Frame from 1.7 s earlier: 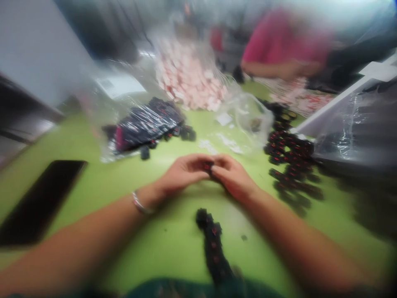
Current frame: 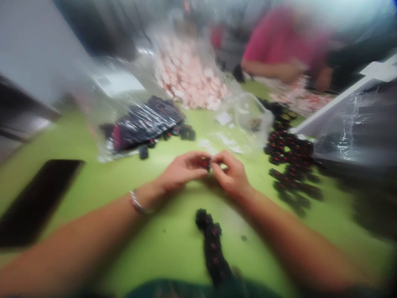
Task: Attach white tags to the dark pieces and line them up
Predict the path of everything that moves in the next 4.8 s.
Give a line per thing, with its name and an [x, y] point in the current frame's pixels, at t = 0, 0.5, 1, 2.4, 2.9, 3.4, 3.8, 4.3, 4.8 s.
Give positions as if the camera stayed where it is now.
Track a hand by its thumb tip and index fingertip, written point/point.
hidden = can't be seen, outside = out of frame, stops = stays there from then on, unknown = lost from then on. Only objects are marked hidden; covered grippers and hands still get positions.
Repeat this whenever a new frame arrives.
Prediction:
small black piece with red mark: [208, 165] [207, 165] [209, 168] [210, 169] [210, 170] [209, 167] [209, 169] [194, 196] [179, 223]
small white tag: [211, 162] [210, 165] [211, 168] [212, 171] [211, 169] [211, 166] hidden hidden hidden
small black piece: [190, 135] [190, 135] [190, 135] [190, 135] [190, 135] [190, 135] [190, 135] [190, 135] [189, 151]
left hand: [208, 174]/[210, 158] [210, 174]/[210, 158] [211, 177]/[210, 162] [212, 178]/[210, 163] [214, 179]/[211, 166] [212, 176]/[208, 161] [215, 177]/[212, 166] [191, 148]/[195, 133] [187, 147]/[181, 155]
right hand: [214, 165]/[214, 166] [210, 163]/[212, 166] [210, 167]/[214, 171] [211, 166]/[216, 172] [214, 172]/[217, 172] [211, 165]/[214, 169] [213, 169]/[216, 171] [197, 191]/[204, 194] [224, 157]/[223, 161]

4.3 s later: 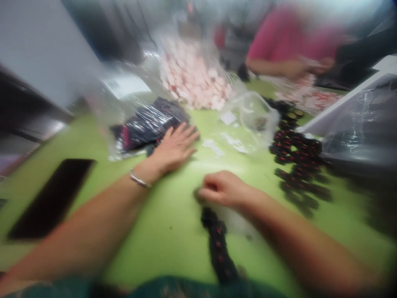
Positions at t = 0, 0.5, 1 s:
small black piece with red mark: [198, 195] [185, 220] [185, 220]
small black piece: [195, 134] [194, 150] hidden
left hand: [196, 148]/[200, 133] [192, 146]/[186, 155] [197, 156]/[199, 153]
right hand: [202, 190]/[209, 193] [229, 156]/[228, 161] [214, 163]/[212, 164]

